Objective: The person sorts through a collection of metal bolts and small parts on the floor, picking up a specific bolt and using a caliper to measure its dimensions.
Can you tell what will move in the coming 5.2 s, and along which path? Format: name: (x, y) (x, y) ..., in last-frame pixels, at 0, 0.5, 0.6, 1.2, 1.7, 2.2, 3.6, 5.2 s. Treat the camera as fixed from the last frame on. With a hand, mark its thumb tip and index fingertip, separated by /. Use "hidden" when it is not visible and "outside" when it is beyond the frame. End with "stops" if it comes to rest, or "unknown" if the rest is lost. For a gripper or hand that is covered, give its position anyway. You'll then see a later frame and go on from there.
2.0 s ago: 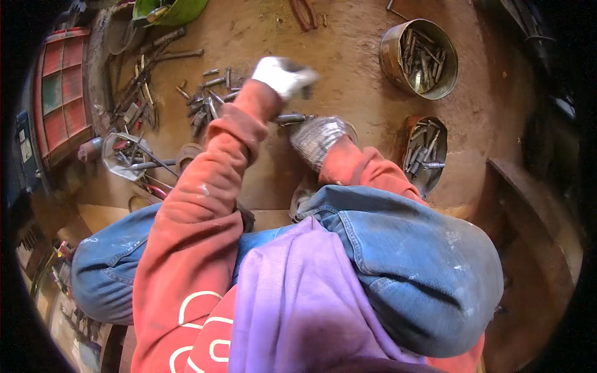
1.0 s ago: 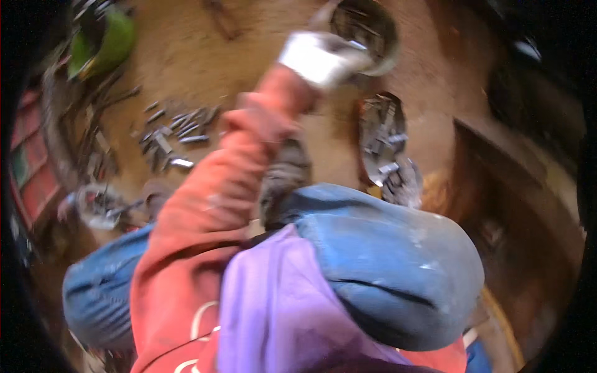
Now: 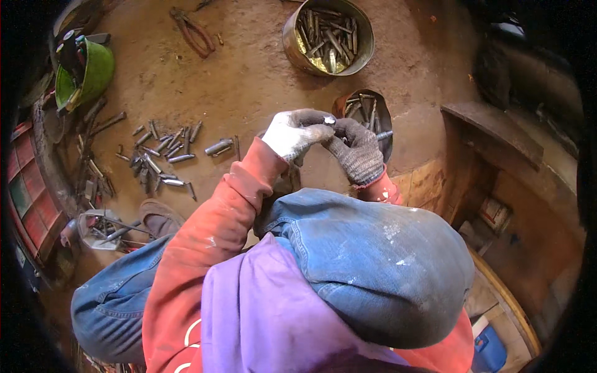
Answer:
left hand: (329, 132)/(331, 123) (187, 114)/(186, 109) (186, 123)/(185, 119) (222, 155)/(217, 148) (224, 112)/(218, 114) (385, 127)/(382, 117) (178, 171)/(175, 161) (173, 155)/(169, 154)
right hand: (322, 140)/(326, 127) (336, 141)/(344, 124) (286, 138)/(288, 118) (306, 145)/(311, 135) (265, 150)/(270, 138) (246, 141)/(252, 134) (213, 138)/(202, 126) (210, 121)/(199, 140)

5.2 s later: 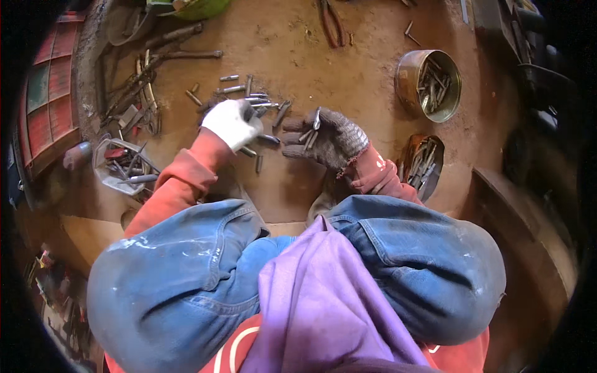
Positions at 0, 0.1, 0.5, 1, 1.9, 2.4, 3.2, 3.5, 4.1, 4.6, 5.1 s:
oval orange metal tray: (423, 165) (423, 165) (423, 165) (423, 165) (423, 165) (424, 172) (398, 138) (410, 130) stops
small bunch of steel bits: (311, 133) (312, 134) (304, 133) (429, 173) (380, 143) hidden hidden hidden hidden hidden hidden
handful of short steel bits: hidden hidden hidden hidden (282, 154) (289, 148) (290, 160) (294, 154) (294, 159) stops
left hand: (260, 122)/(252, 118) (266, 127)/(260, 124) (258, 104)/(257, 98) (218, 118)/(220, 105) (268, 108)/(296, 127) (274, 100)/(310, 120) (253, 89)/(319, 129) (249, 85)/(318, 124) (259, 90)/(329, 132) (257, 95)/(324, 138) (257, 94)/(326, 132)
right hand: (324, 109)/(305, 120) (326, 108)/(306, 119) (323, 112)/(303, 124) (437, 166)/(429, 163) (423, 125)/(377, 121) (430, 151)/(424, 139) (418, 145)/(426, 142) (368, 137)/(365, 123) (302, 178)/(290, 165) (368, 148)/(371, 135) (404, 142)/(410, 137)

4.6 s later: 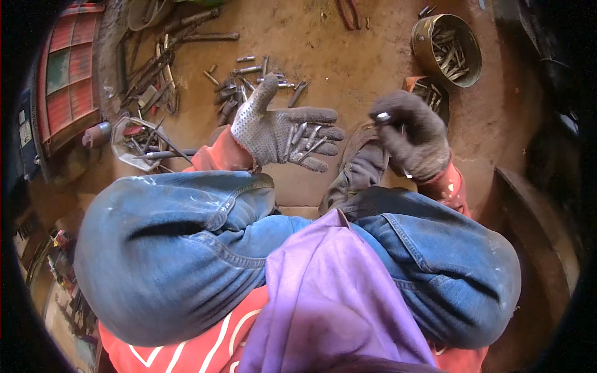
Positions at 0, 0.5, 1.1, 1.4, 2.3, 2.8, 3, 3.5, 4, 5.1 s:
gray steel rod bit: (390, 143) (390, 143) (390, 143) (390, 143) (390, 143) (398, 134) (401, 131) (349, 126) (284, 123) hidden
left hand: (266, 73)/(336, 117) (265, 71)/(337, 111) (263, 71)/(333, 113) (259, 72)/(330, 112) (218, 111)/(228, 120) (230, 100)/(242, 101) (226, 87)/(232, 88) (216, 95)/(216, 91) (202, 107)/(201, 104) (253, 122)/(246, 119)
right hand: (380, 126)/(382, 112) (422, 128)/(428, 124) (396, 133)/(401, 122) (384, 132)/(385, 122) (437, 141)/(440, 139) (379, 162)/(381, 143) (390, 154)/(389, 133) (393, 128)/(390, 106) (290, 135)/(285, 120) (356, 121)/(354, 112)

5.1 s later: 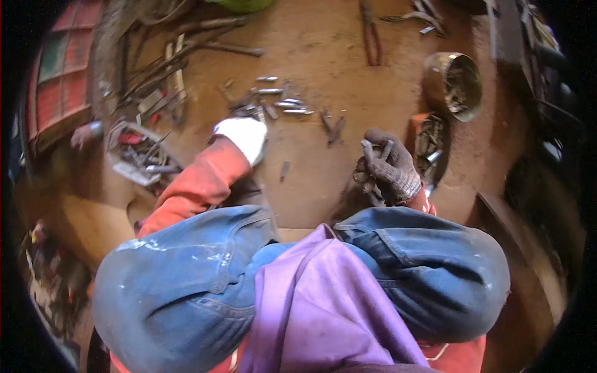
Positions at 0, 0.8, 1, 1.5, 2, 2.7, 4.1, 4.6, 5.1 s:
left hand: (264, 143)/(255, 139) (247, 124)/(242, 123) (240, 110)/(237, 109) (231, 92)/(229, 90) (272, 96)/(265, 90) (249, 83)/(245, 81) (298, 126)/(302, 119) (286, 107)/(286, 103) (263, 109)/(263, 104)
right hand: (372, 157)/(368, 146) (347, 141)/(340, 132) (397, 164)/(401, 158) (428, 181)/(431, 164) (298, 119)/(291, 108) (295, 134)/(303, 123) (343, 118)/(338, 111) (339, 126)/(328, 115) (319, 122)/(314, 112)

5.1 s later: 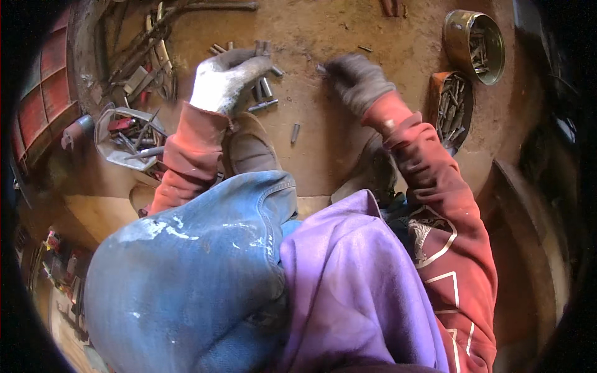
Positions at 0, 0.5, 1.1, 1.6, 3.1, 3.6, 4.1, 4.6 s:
handful of short steel bits: hidden hidden hidden hidden (172, 108) (207, 118) hidden hidden
shiny steel bit: (263, 105) (263, 105) (263, 105) (263, 105) (263, 105) (271, 97) (306, 55) hidden
left hand: (265, 67)/(266, 61) (305, 108)/(292, 98) (299, 131)/(290, 126) (299, 79)/(312, 77) (137, 102)/(165, 80) (186, 100)/(204, 93) (212, 93)/(211, 89) (242, 106)/(237, 105)
right hand: (330, 78)/(325, 67) (366, 89)/(364, 103) (384, 89)/(387, 75) (349, 74)/(353, 89) (309, 114)/(303, 102) (285, 111)/(291, 105) (319, 74)/(320, 58) (272, 89)/(277, 95)

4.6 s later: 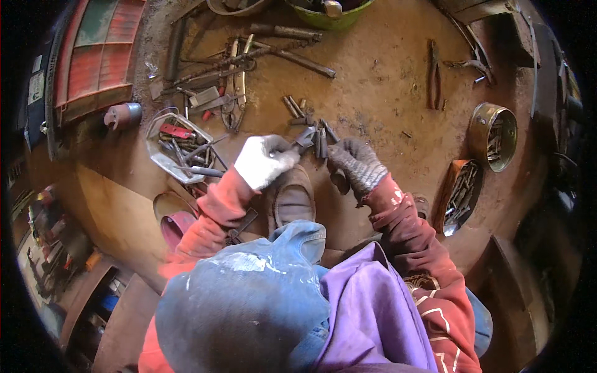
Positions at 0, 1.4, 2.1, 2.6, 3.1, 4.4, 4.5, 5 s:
left hand: (296, 159)/(289, 156) (278, 108)/(278, 93) (307, 146)/(285, 138) (286, 147)/(277, 141) (296, 126)/(297, 111) (281, 144)/(290, 139) (276, 141)/(284, 137) (276, 141)/(286, 150)
right hand: (327, 153)/(326, 158) (329, 137)/(337, 132) (350, 140)/(344, 130) (318, 162)/(314, 151) (362, 155)/(359, 149) (333, 153)/(341, 152) (339, 151)/(346, 150) (321, 144)/(326, 132)

